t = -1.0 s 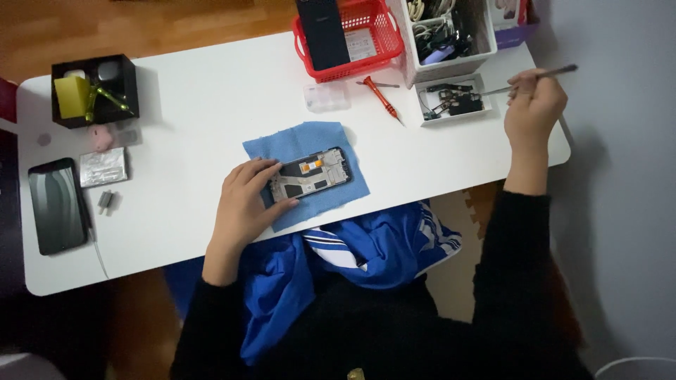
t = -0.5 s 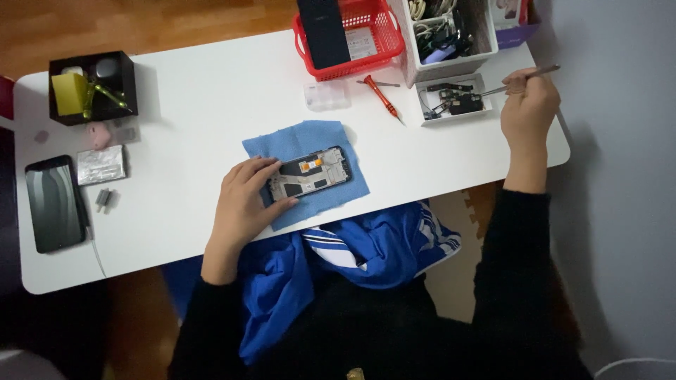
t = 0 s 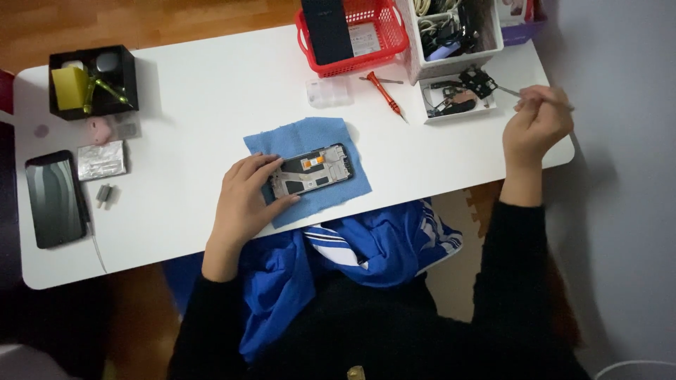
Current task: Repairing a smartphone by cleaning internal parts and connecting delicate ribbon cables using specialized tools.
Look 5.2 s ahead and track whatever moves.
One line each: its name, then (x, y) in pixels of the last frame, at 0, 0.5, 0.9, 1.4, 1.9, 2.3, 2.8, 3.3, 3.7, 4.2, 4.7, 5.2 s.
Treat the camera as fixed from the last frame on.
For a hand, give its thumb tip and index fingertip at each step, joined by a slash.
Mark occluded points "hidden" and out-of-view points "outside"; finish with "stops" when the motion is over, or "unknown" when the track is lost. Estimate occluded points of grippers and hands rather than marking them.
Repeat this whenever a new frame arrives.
long metal tweezers: (533, 98) (519, 112) (508, 113) (499, 110) (504, 87) (491, 93) (475, 108) (485, 101) (488, 100) (528, 87) (524, 65) (497, 73)
black phone motherboard cover: (478, 81) (478, 81) (468, 85) (433, 92) (431, 108) stops
right hand: (537, 97)/(523, 94) (519, 117)/(516, 111) (509, 118)/(505, 113) (504, 99)/(487, 106) (506, 78)/(490, 85) (482, 84)/(473, 91) (458, 94)/(457, 101) (478, 94)/(475, 99) (485, 91)/(477, 99) (532, 75)/(515, 84) (532, 52)/(511, 66) (501, 56)/(492, 71)

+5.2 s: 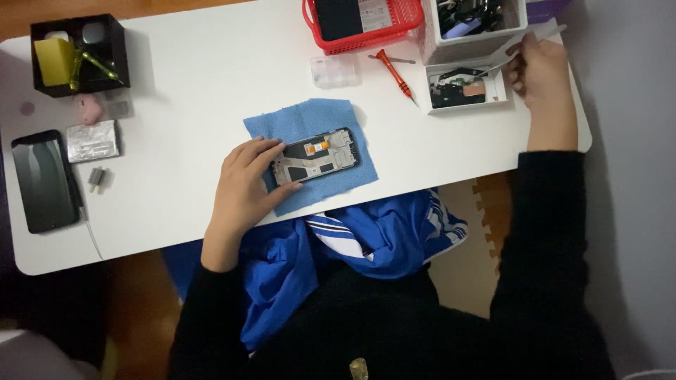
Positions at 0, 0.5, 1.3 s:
long metal tweezers: (520, 53) (517, 53) (546, 58)
right hand: (526, 33)/(515, 50) (522, 30)/(513, 53) (552, 40)/(530, 57)

